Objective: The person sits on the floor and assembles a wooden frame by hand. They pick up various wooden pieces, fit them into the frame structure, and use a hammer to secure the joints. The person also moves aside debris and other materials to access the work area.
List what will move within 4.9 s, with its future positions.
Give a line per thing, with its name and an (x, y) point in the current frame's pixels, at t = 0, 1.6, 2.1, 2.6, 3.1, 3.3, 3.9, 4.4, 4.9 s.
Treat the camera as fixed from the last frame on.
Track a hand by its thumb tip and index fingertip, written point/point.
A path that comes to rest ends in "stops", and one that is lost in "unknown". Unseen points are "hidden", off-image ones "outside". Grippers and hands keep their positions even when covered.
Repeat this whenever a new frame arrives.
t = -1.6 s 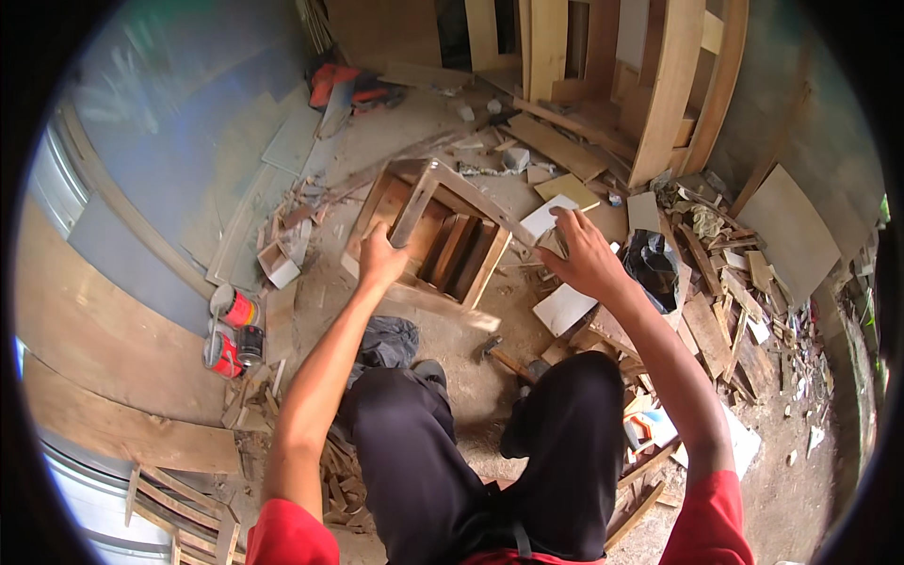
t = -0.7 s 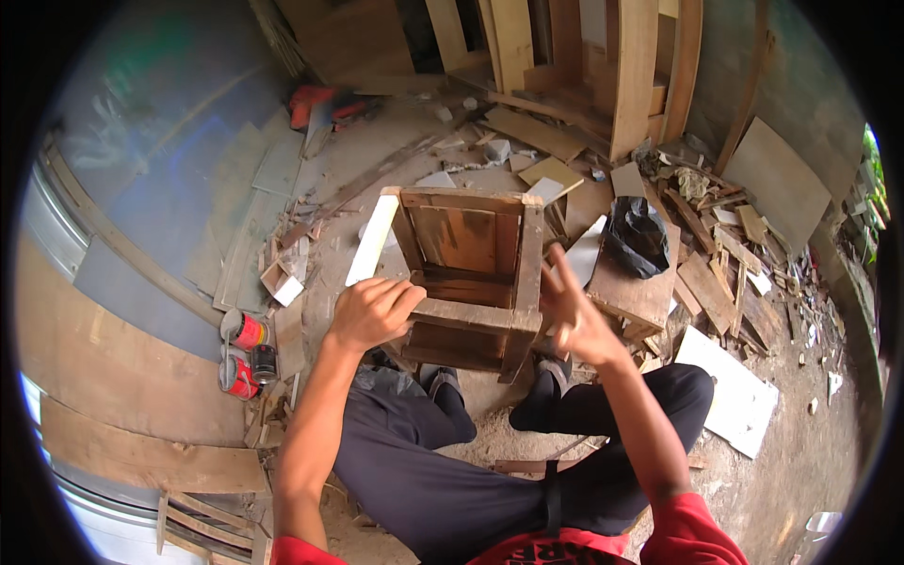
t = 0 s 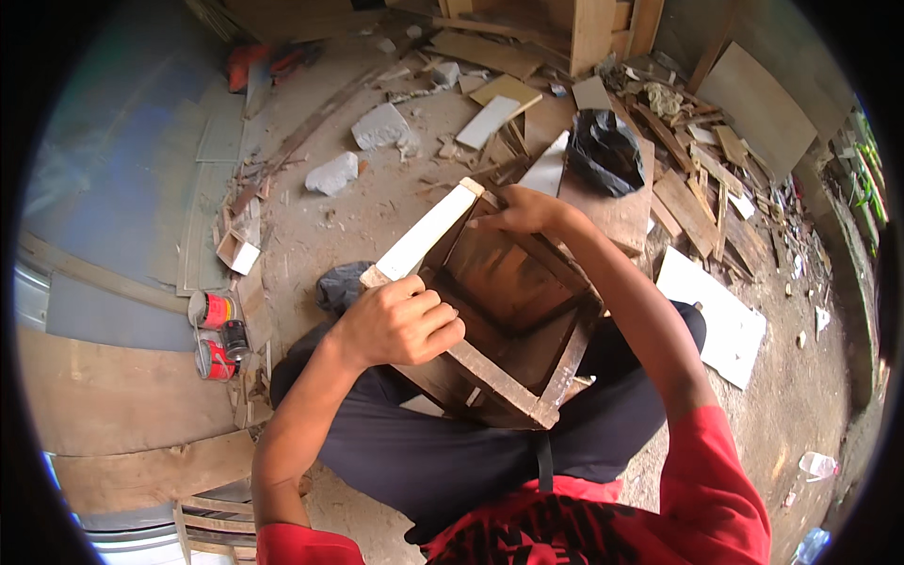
wooden stool frame: (487, 304) (445, 215) (455, 251) (378, 206) (374, 218) (373, 222) (397, 210) (417, 195) (453, 186)
claw hammer with wooden handle: (482, 270) (482, 270) (482, 270) (482, 270) (482, 270) (482, 270) (563, 269) (562, 271) (559, 278)
left hand: (443, 323)/(436, 325) (397, 266)/(383, 199) (398, 236)/(389, 224) (395, 238)/(378, 212) (397, 243)/(405, 223) (396, 246)/(405, 229) (398, 171)/(359, 155) (455, 183)/(410, 159) (476, 214)/(455, 192)
right hand: (474, 227)/(494, 215) (553, 206)/(544, 205) (546, 224)/(538, 216) (515, 296)/(527, 272) (513, 285)/(524, 265) (513, 290)/(526, 281) (587, 285)/(602, 288) (582, 295)/(597, 292) (587, 303)/(589, 299)

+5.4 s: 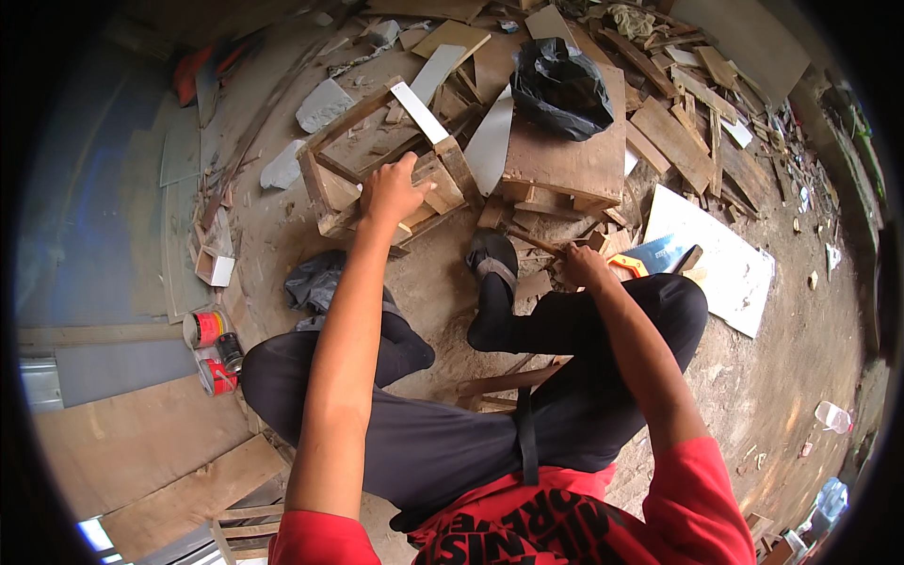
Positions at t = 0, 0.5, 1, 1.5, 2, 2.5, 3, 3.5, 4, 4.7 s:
wooden stool frame: (384, 164) (385, 161) (371, 168) (344, 192) (360, 188) (357, 187) (360, 188) (359, 189) (359, 190) (366, 197)
claw hammer with wooden handle: (534, 240) (531, 261) (531, 233) (505, 228) (498, 272) (453, 202) (504, 203) (479, 195) (522, 161) (495, 236)
left hand: (433, 185)/(413, 166) (434, 191)/(402, 178) (409, 195)/(384, 186) (345, 210)/(326, 198) (415, 213)/(389, 206) (422, 213)/(394, 210) (419, 214)/(392, 211) (418, 217)/(392, 212) (414, 219)/(387, 213) (407, 218)/(380, 210)
right hand: (565, 261)/(572, 256) (558, 283)/(560, 274) (550, 265)/(555, 262) (521, 260)/(522, 265) (510, 297)/(501, 312) (490, 229)/(490, 258) (525, 234)/(518, 255) (502, 223)/(501, 248) (541, 194)/(532, 219) (498, 266)/(509, 281)

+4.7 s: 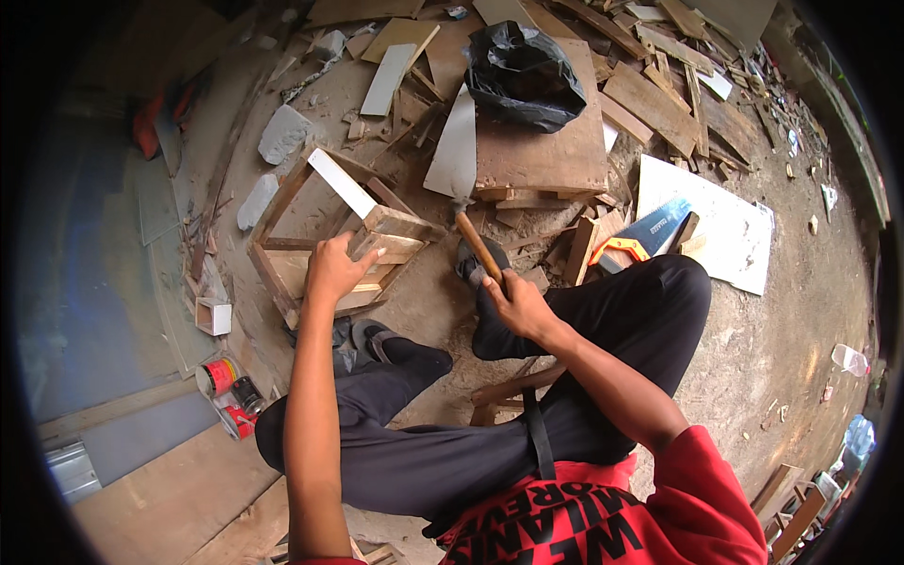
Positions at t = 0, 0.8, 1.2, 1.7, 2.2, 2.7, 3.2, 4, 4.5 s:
wooden stool frame: (339, 233) (334, 233) (332, 242) (315, 251) (310, 259) (331, 252) (341, 238) (358, 238) (344, 247)
claw hammer with wooden handle: (479, 247) (488, 247) (490, 245) (507, 244) (498, 276) (498, 276) (497, 263) (496, 247) (501, 243)
left hand: (384, 250)/(356, 244) (409, 281)/(378, 274) (412, 260)/(390, 255) (287, 257)/(270, 243) (273, 288)/(256, 277) (301, 271)/(305, 277) (348, 294)/(336, 301) (357, 289)/(334, 300) (397, 271)/(365, 253)
right hand: (487, 279)/(502, 290) (488, 263)/(508, 286) (491, 264)/(513, 280) (521, 267)/(536, 263) (400, 194)/(411, 169) (373, 186)/(394, 172) (414, 240)/(419, 216) (509, 265)/(525, 253) (511, 260)/(525, 257)

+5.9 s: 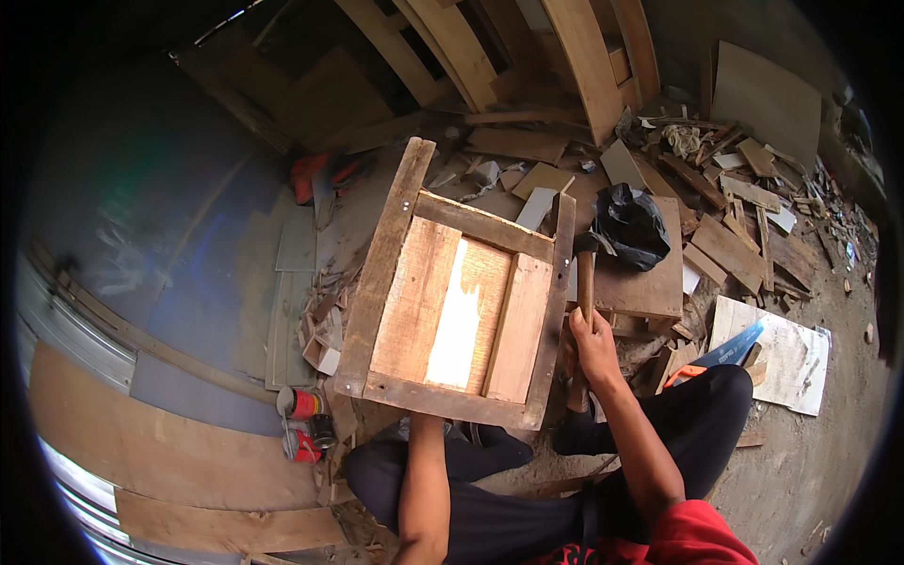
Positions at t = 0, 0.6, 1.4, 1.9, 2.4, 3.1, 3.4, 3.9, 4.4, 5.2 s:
wooden stool frame: (459, 304) (458, 315) (457, 313) (475, 325) (473, 329) (493, 331) (496, 320) (468, 309) stops
claw hammer with wooden handle: (585, 297) (600, 296) (580, 322) (593, 326) (600, 356) (612, 362) (608, 361) (604, 362) (625, 354) (619, 370)
left hand: (359, 354)/(393, 344) (353, 374)/(387, 367) (397, 322)/(405, 342) (437, 329)/(435, 340) (436, 328)/(457, 331) (449, 333)/(447, 337) (453, 325)/(452, 334) (413, 313)/(416, 324) (405, 302)/(404, 309) (502, 333)/(484, 294)
right hand: (569, 310)/(563, 321) (558, 335)/(576, 327) (560, 334)/(567, 347) (583, 340)/(591, 347) (606, 371)/(614, 367) (619, 388)/(631, 387) (610, 387)/(625, 383) (605, 391)/(618, 384) (638, 368)/(651, 362) (652, 240)/(652, 235)

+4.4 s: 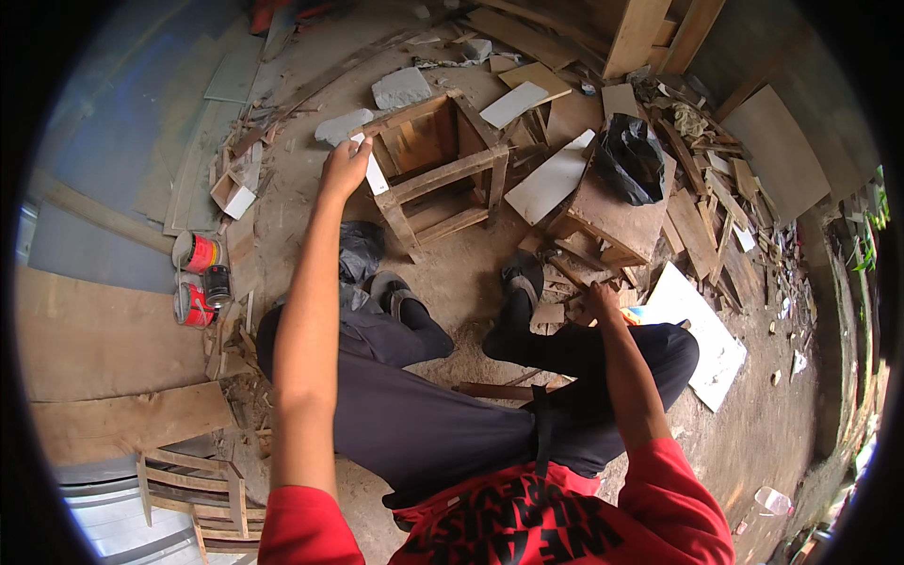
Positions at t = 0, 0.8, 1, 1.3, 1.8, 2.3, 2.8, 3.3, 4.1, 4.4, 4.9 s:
large white stained board: (696, 332) (696, 332) (696, 332) (696, 332) (696, 332) (696, 332) (696, 332) (733, 346) (829, 278) (745, 172) (573, 131)
left hand: (366, 139)/(358, 148) (467, 206)/(459, 158) (458, 207)/(452, 157) (444, 195)/(438, 164) (478, 179)/(482, 152) (590, 267)/(597, 250) (544, 274)/(548, 257) (561, 254)/(568, 240) (614, 187)/(617, 175) (598, 134)/(589, 126) (466, 161)/(467, 164)
right hand: (578, 293)/(589, 292) (649, 184)/(650, 180) (617, 175)/(617, 170) (543, 248)/(542, 239) (589, 279)/(598, 281) (680, 362)/(671, 362) (669, 351)/(656, 367) (712, 355)/(707, 358) (823, 340)/(817, 331) (784, 256)/(775, 244) (640, 200)/(633, 194)

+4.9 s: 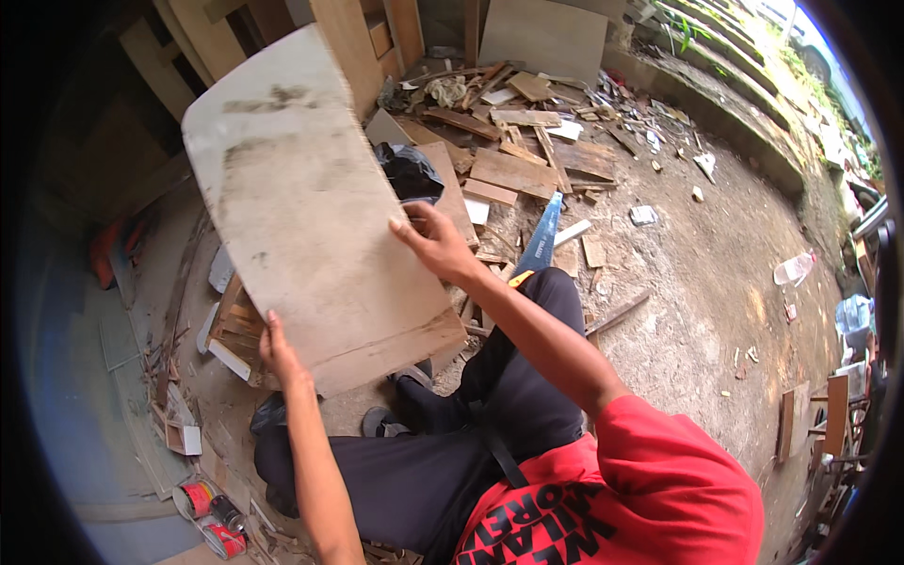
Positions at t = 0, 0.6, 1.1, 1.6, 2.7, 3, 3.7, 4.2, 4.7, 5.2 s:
wooden stool frame: (240, 336) (240, 336) (240, 336) (277, 326) (256, 312) (266, 318) (250, 335) (249, 331) stops
large white stained board: (318, 219) (513, 156) (644, 240) (627, 244) stops
left hand: (269, 312)/(278, 309) (344, 280)/(357, 282) (404, 304)/(396, 301) (296, 276)/(283, 266) (220, 292)/(209, 292) (281, 328)/(273, 337) (273, 301)/(272, 317) (271, 283)/(275, 301) stops
right hand: (394, 224)/(396, 218) (578, 234)/(574, 232) (634, 277)/(652, 275) (487, 227)/(505, 210) (468, 298)/(473, 301) (461, 300)/(465, 298) (466, 306)/(472, 304) (473, 308)/(481, 311) (468, 313)/(470, 312) (462, 313)/(469, 311)

